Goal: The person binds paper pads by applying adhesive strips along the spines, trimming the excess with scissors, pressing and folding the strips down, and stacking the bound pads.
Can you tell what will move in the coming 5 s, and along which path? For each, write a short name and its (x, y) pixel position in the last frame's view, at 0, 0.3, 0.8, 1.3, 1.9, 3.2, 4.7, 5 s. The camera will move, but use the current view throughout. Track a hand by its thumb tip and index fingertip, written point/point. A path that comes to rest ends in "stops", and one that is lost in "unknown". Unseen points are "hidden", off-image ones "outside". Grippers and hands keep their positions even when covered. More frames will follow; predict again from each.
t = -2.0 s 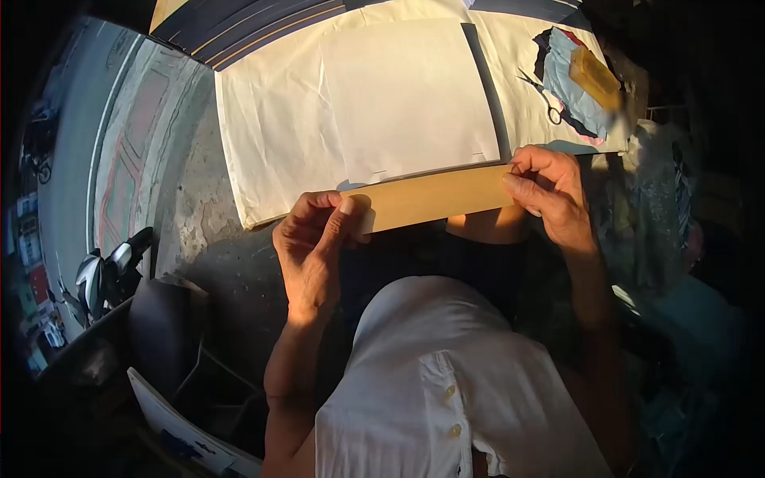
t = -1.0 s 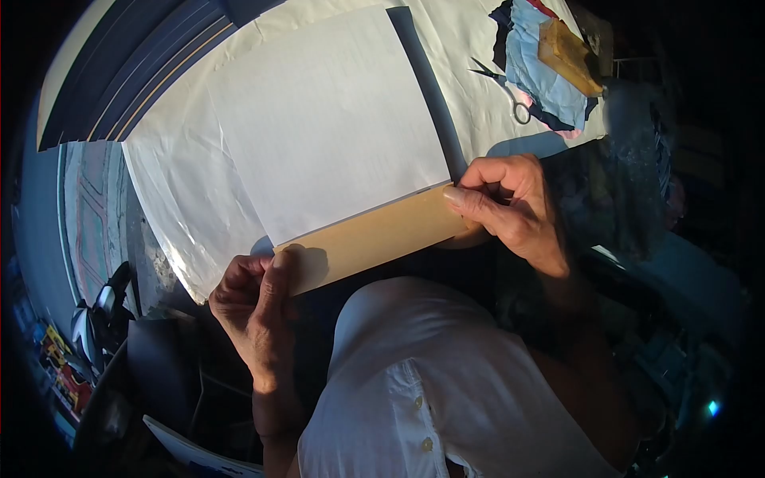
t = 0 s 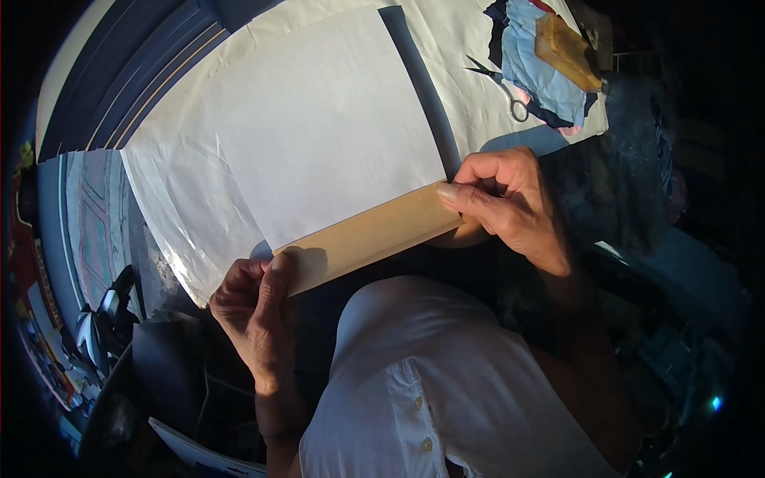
paper pad with white front and cardboard back: (325, 131) (325, 131) (325, 131) (325, 131) (325, 131) (325, 131) (332, 119) (353, 190)
brown adhesive paper strip: (368, 237) (361, 240) (359, 240) (360, 237) (360, 232) (370, 265) (365, 234) (468, 239)
left hand: (274, 252)/(278, 269) (277, 256)/(283, 271) (277, 255)/(283, 269) (279, 253)/(286, 268) (280, 252)/(286, 270) (252, 266)/(218, 238) (347, 110)/(340, 6) (327, 180)/(220, 114)
right hand: (440, 193)/(457, 208) (442, 187)/(459, 209) (444, 188)/(467, 208) (446, 186)/(466, 207) (442, 187)/(459, 209) (519, 221)/(532, 193) (403, 278)/(399, 234) (435, 278)/(446, 203)

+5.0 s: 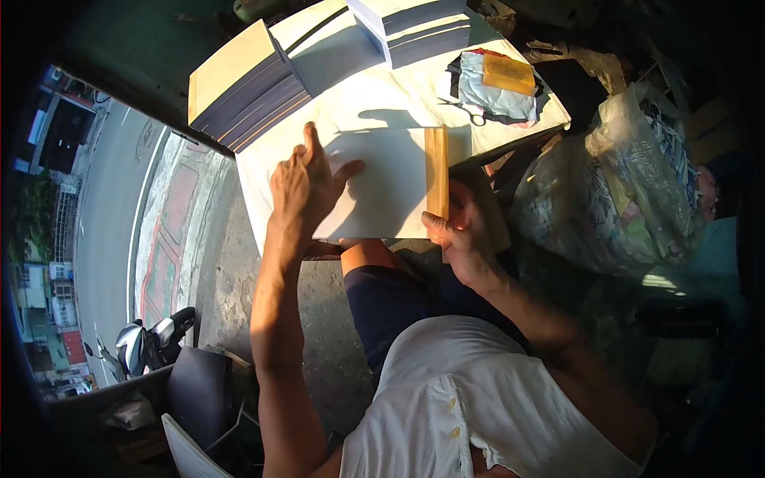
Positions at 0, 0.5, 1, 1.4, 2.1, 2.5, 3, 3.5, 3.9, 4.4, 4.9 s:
paper pad with white front and cardboard back: (380, 183) (391, 183) (348, 78) (364, 149) (367, 147) (368, 145) stops
brown adhesive paper strip: (436, 177) (437, 145) (349, 96) (387, 205) (393, 197) (391, 191) (391, 189) (388, 190) (383, 185) (390, 187) (392, 186)
left hand: (361, 165)/(308, 128) (414, 129)/(413, 86) (279, 109)/(251, 89) (357, 216)/(354, 200) (380, 204)/(357, 178) (362, 208)/(341, 178) (359, 201)/(347, 172) (336, 208)/(334, 177) (338, 197)/(332, 188) (360, 212)/(347, 175) (385, 195)/(362, 169)
right hand: (424, 214)/(437, 182) (451, 187)/(472, 149) (414, 83)/(399, 36) (437, 179)/(414, 168) (421, 179)/(419, 168) (425, 178)/(422, 164) (428, 175)/(419, 164) (448, 160)/(426, 150) (438, 161)/(425, 142) (443, 167)/(417, 139) (428, 180)/(409, 138)

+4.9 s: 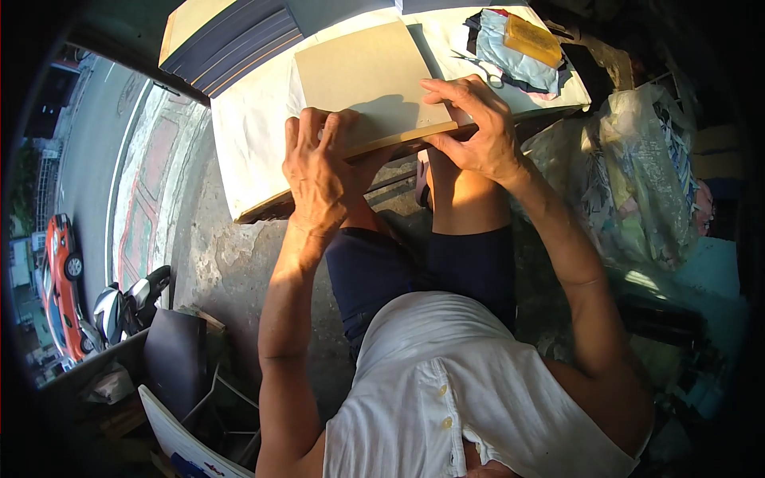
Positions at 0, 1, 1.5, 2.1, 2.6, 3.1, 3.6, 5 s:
brown adhesive paper strip: (392, 140) (383, 127) (381, 127) (386, 125) (382, 123) (369, 130) (394, 123) (379, 116)
left hand: (381, 150)/(357, 117) (311, 140)/(312, 138) (319, 139)/(316, 137) (283, 125)/(279, 101) (359, 170)/(364, 129) (297, 176)/(291, 146) (373, 149)/(377, 131) (324, 138)/(342, 120)
right hand: (433, 138)/(420, 87) (444, 101)/(448, 98) (445, 99)/(445, 94) (451, 86)/(444, 65) (438, 137)/(427, 92) (441, 132)/(428, 92) (455, 147)/(459, 112) (439, 110)/(421, 92)

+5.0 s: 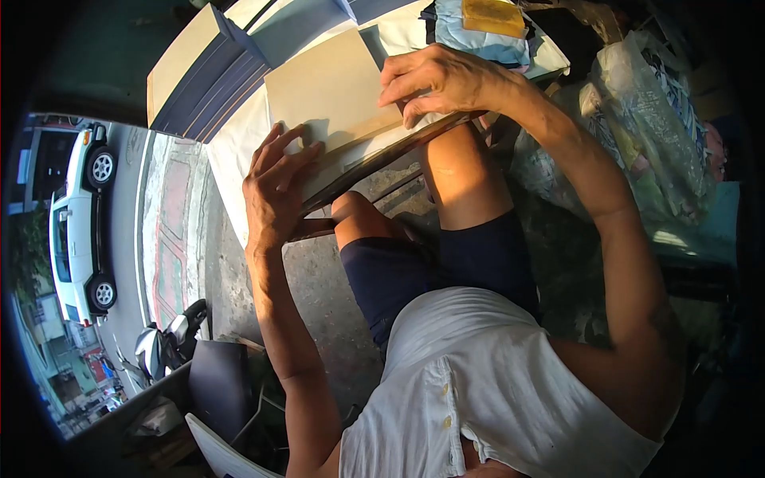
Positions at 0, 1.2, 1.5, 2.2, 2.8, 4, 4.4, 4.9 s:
paper pad with white front and cardboard back: (331, 93) (331, 93) (333, 110) (316, 137) (316, 137) (325, 131) stops
brown adhesive paper strip: (353, 133) (337, 153) (342, 152) (327, 188) stops
small metal scissors: hidden hidden (439, 60) (459, 103) (475, 140) (397, 198) stops
left hand: (308, 164)/(318, 144) (278, 124)/(257, 97) (348, 60)/(337, 36) (448, 431)/(491, 385) outside (341, 173)/(386, 180) stops
right hand: (408, 113)/(384, 101) (439, 73)/(432, 60) (460, 88)/(457, 82) (487, 106)/(455, 82) (467, 140)/(458, 118) (396, 213)/(391, 209) (393, 214)/(393, 213) (392, 216)/(398, 210)

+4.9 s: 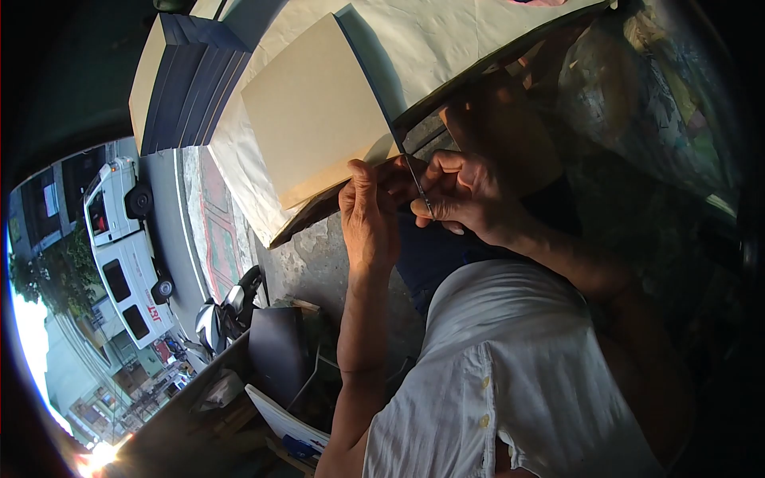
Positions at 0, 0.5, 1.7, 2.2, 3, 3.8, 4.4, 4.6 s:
paper pad with white front and cardboard back: (318, 112) (318, 111) (319, 110) (319, 110) (267, 160) (137, 91) (143, 82) (142, 84)
brown adhesive paper strip: (338, 177) (339, 177) (338, 176) (343, 172) (272, 216) (127, 133) (129, 126) (129, 127)
left hand: (344, 166)/(397, 158) (340, 164)/(402, 157) (337, 164)/(395, 150) (332, 163)/(399, 151) (278, 201)/(312, 222) (119, 142)/(140, 147) (149, 140)/(129, 145) (147, 158)/(128, 163)
right hand: (409, 207)/(418, 196) (422, 206)/(403, 179) (413, 206)/(420, 197) (415, 217)/(430, 191) (392, 52)/(353, 26) (152, 86)/(127, 98) (175, 69)/(158, 42) (148, 176)/(123, 147)

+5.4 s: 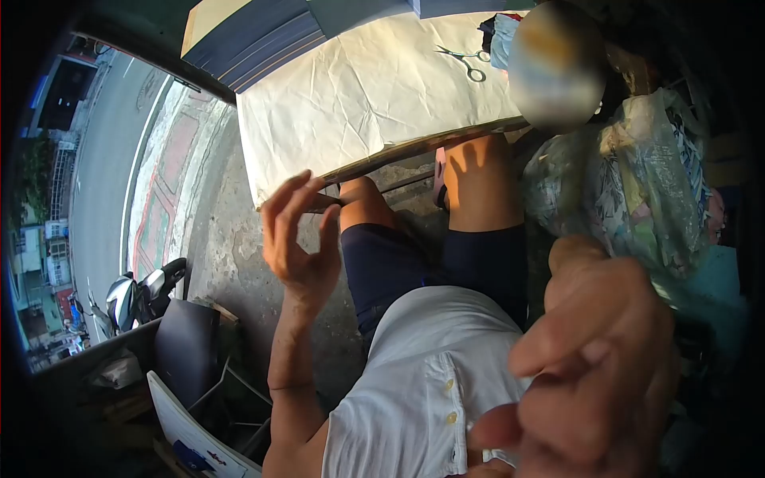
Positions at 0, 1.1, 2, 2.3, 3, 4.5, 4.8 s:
white paper pad: hidden outside (439, 43) (356, 123) (346, 108) (284, 123) (321, 112)
brown adhesive paper strip: hidden hidden hidden hidden hidden (317, 159) (444, 236)
left hand: (333, 206)/(315, 180) outside (342, 59)/(324, 32) (300, 98)/(290, 69) (368, 161)/(369, 125) (291, 117)/(294, 114) (296, 111)/(275, 84)
right hand: (474, 333)/(514, 354) (601, 69)/(586, 74) (518, 28)/(490, 23) (486, 86)/(489, 86) (486, 101)/(488, 87) (342, 141)/(331, 143) (406, 195)/(392, 156)

